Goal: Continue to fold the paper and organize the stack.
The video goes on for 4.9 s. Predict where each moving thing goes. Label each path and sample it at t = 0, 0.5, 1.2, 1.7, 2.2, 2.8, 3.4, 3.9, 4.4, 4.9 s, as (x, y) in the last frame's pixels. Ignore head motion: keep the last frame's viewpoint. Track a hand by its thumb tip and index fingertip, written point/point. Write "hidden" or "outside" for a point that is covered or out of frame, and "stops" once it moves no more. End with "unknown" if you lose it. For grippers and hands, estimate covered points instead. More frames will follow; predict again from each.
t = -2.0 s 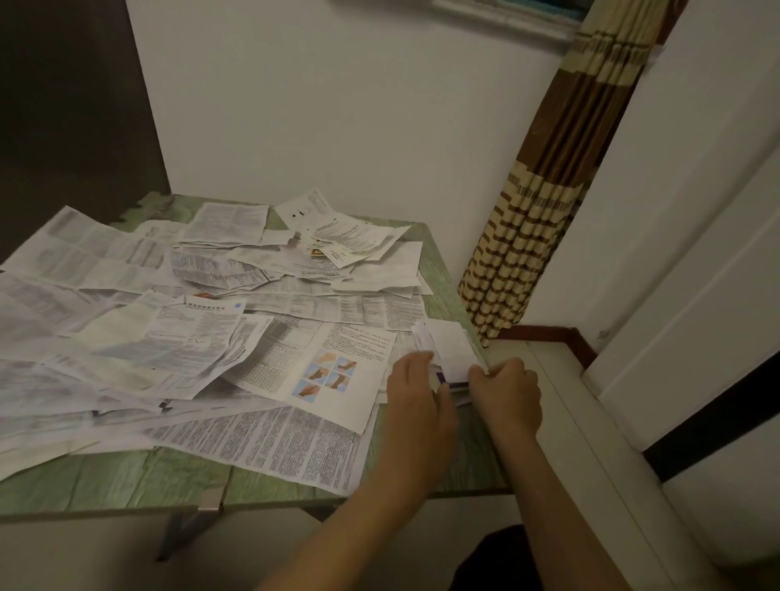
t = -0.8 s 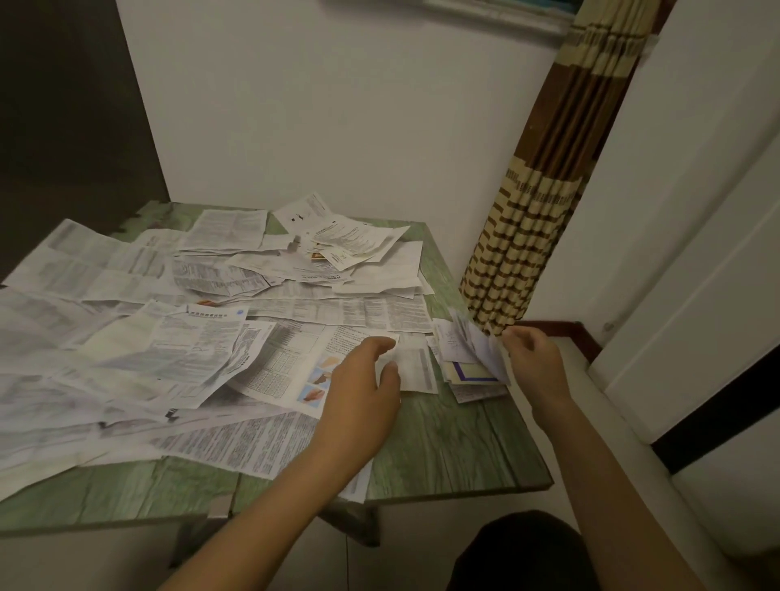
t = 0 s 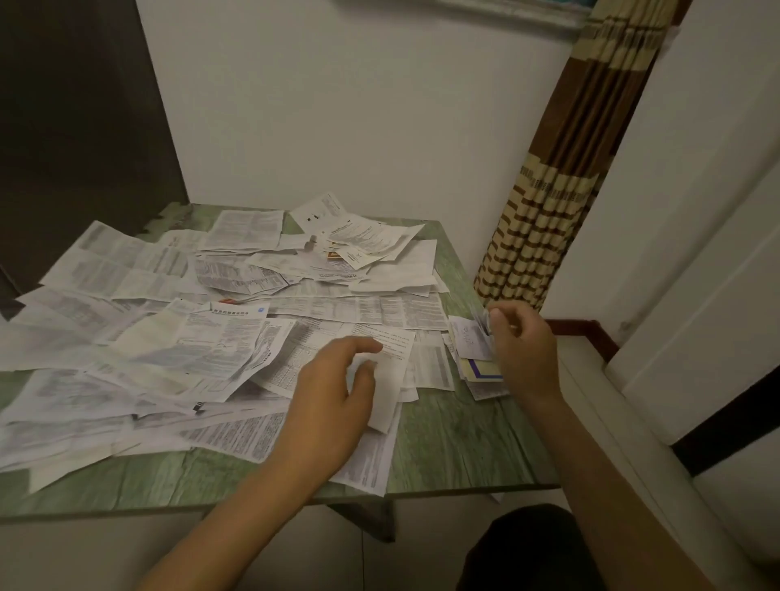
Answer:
small printed leaflet with blue logo: (219, 342) (193, 330) (193, 328) (234, 374) (254, 423) (250, 446) (232, 467) (234, 515) (276, 465) (477, 429)
left hand: (367, 352)/(387, 339) (196, 419)/(211, 411) (181, 387)/(206, 372) (225, 382)/(173, 303) (253, 399)/(249, 366) (255, 400)/(263, 401) (219, 387)/(237, 401) (259, 385)/(261, 400) (262, 360)/(269, 377) (310, 405)/(311, 430)
right hand: (494, 307)/(484, 310) (284, 363)/(259, 351) (241, 381)/(219, 374) (274, 356)/(275, 308) (274, 401)/(284, 394) (289, 372)/(277, 377) (279, 380)/(271, 389) (255, 404)/(241, 425) (321, 413)/(319, 428) (504, 405)/(503, 417)

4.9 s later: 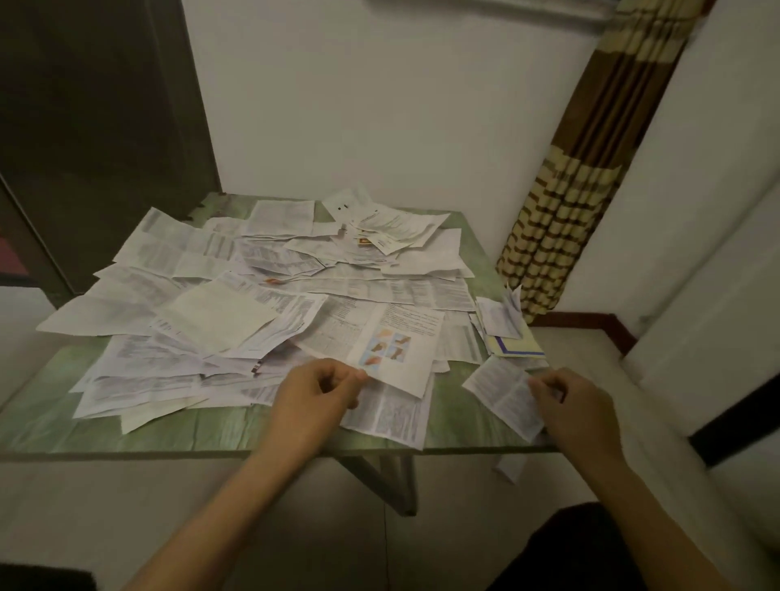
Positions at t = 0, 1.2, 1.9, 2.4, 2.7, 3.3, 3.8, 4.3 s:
white printed instruction sheet: (283, 319) (294, 303) (353, 353) (363, 368) (371, 349) (355, 365) (353, 379) (348, 442)
left hand: (363, 366)/(363, 388) (273, 343)/(280, 307) (330, 352)/(325, 297) (337, 331)/(322, 266) (350, 347)/(363, 352) (324, 354)/(351, 355) (317, 371)/(345, 369) (319, 326)/(312, 298)
right hand: (533, 378)/(531, 388) (337, 351)/(328, 340) (386, 317)/(404, 295) (350, 361)/(361, 348) (377, 319)/(376, 299) (360, 341)/(371, 329) (387, 320)/(369, 330) (348, 352)/(342, 358)

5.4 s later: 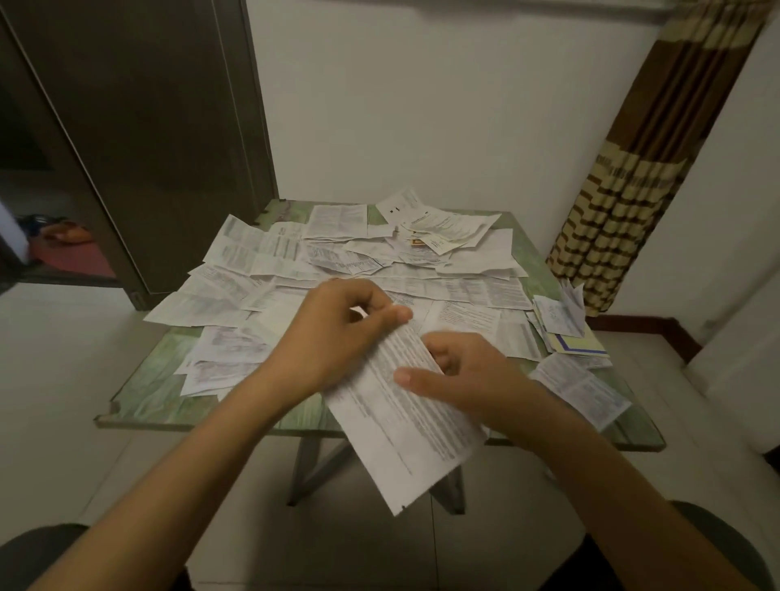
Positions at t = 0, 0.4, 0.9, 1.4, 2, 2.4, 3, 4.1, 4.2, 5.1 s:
white printed instruction sheet: (402, 414) (420, 355) (393, 372) (318, 361) (320, 366) (359, 377) (547, 348) (572, 375) (559, 375) (571, 387)
cream-colored leaflet: (277, 317) (277, 317) (277, 317) (277, 317) (277, 317) (277, 317) (277, 317) (277, 317) (277, 317) (347, 311)
left hand: (409, 302)/(399, 322) (388, 350)/(388, 364) (348, 342)/(373, 344) (312, 340)/(317, 337) (317, 337)/(324, 335) (321, 328)/(340, 361) (459, 334)/(461, 352) (546, 396)/(531, 346) (498, 379)/(489, 326) (324, 340)/(322, 308)
right hand: (390, 371)/(389, 361) (425, 329)/(424, 325) (417, 358)/(405, 367) (356, 340)/(330, 350) (337, 345)/(334, 339) (367, 344)/(369, 355) (578, 343)/(576, 340) (579, 354)/(578, 351) (558, 348)/(556, 345) (375, 350)/(359, 312)

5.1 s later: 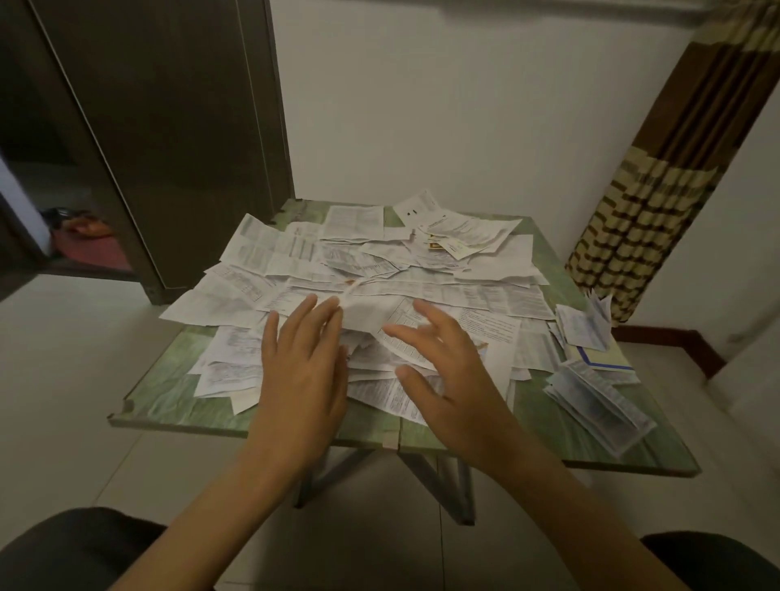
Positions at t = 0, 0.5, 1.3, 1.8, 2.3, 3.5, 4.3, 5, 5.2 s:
cream-colored leaflet: (366, 317) (421, 357) (340, 378) (163, 369) (175, 319) (231, 332) (245, 330) (239, 293) (228, 284)
small white printed leaflet: hidden hidden hidden hidden hidden (303, 270) (316, 278) (268, 311) (257, 328)
left hand: (341, 347)/(340, 313) (369, 316)/(399, 305) (279, 353)/(298, 346) (92, 345)/(93, 345) (130, 297)/(126, 297) (196, 287)/(202, 300) (222, 327)/(226, 321) (209, 294)/(218, 289) (205, 286)/(218, 287)
right hand: (395, 359)/(379, 319) (415, 350)/(424, 309) (347, 367)/(326, 364) (154, 316)/(134, 327) (152, 291)/(158, 287) (208, 309)/(211, 297) (324, 278)/(335, 278) (264, 246)/(256, 237) (229, 289)/(210, 265)

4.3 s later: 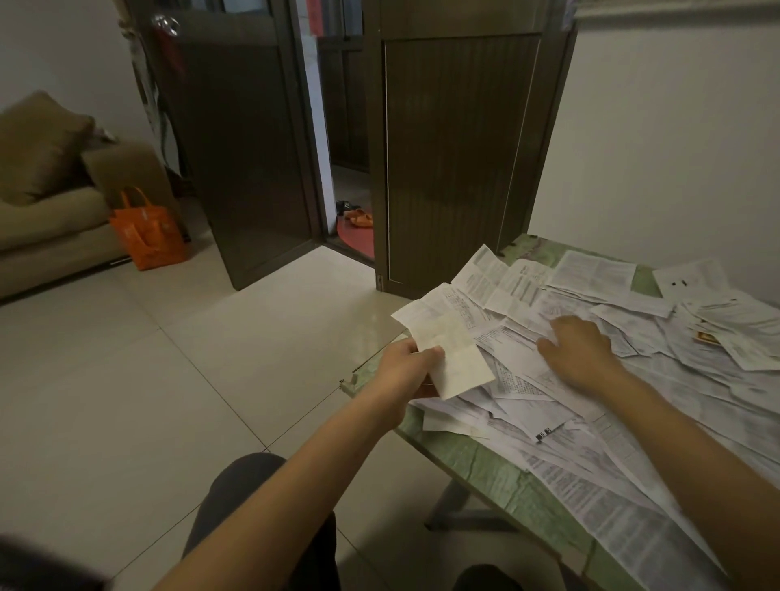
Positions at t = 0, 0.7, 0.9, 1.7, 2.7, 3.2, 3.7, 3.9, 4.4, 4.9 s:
cream-colored leaflet: (451, 355) (461, 321) (455, 312) (464, 339) (456, 373) (578, 412) outside outside outside outside
small white printed leaflet: (536, 331) (488, 357) (476, 372) (498, 342) (458, 408) (569, 445) outside outside hidden hidden
left hand: (438, 349)/(443, 344) (441, 319)/(447, 315) (440, 312)/(450, 314) (444, 322)/(453, 326) (437, 329)/(441, 329) (541, 351)/(549, 349) outside outside outside outside
right hand: (544, 334)/(555, 336) (502, 291)/(498, 280) (461, 323)/(452, 296) (490, 298)/(478, 309) (467, 337)/(470, 341) (589, 359)/(600, 373) outside outside outside outside

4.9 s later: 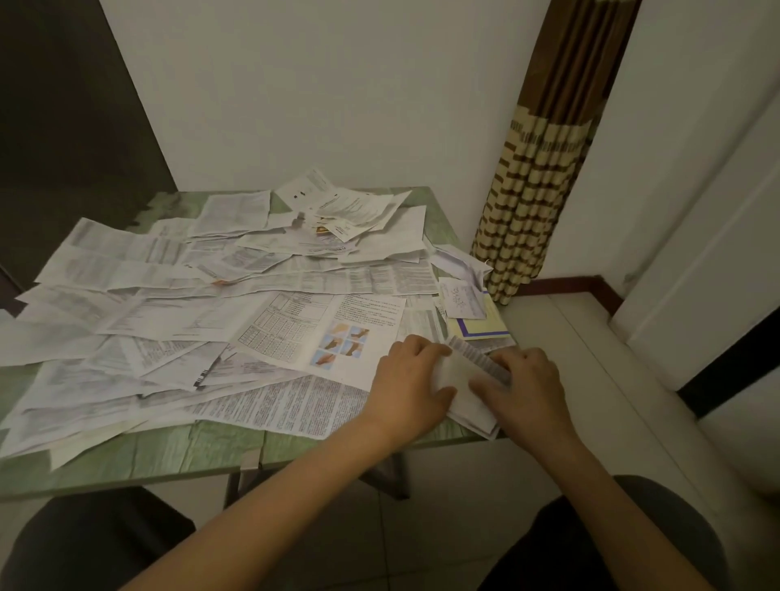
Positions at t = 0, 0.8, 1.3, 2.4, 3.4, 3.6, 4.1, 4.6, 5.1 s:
cream-colored leaflet: (469, 388) (478, 400) (465, 402) (434, 394) (434, 394) hidden hidden hidden hidden
long creased printed leaflet: (195, 317) (195, 317) (195, 317) (224, 322) (110, 244) (123, 252) (148, 295) (126, 289) (113, 332)
left hand: (459, 379)/(453, 335) (467, 407)/(460, 397) (455, 415)/(441, 409) (199, 384)/(208, 351) (120, 323)/(121, 298) (58, 306)/(54, 292) (30, 273)/(37, 304) outside/(49, 301) (12, 278)/(50, 231)
right hand: (471, 374)/(483, 354) (496, 400)/(503, 392) (479, 389)/(476, 384) (262, 350)/(266, 310) (128, 257)/(127, 202) (137, 205)/(127, 169) (142, 215)/(190, 209) outside/(46, 178) (54, 295)/(71, 249)

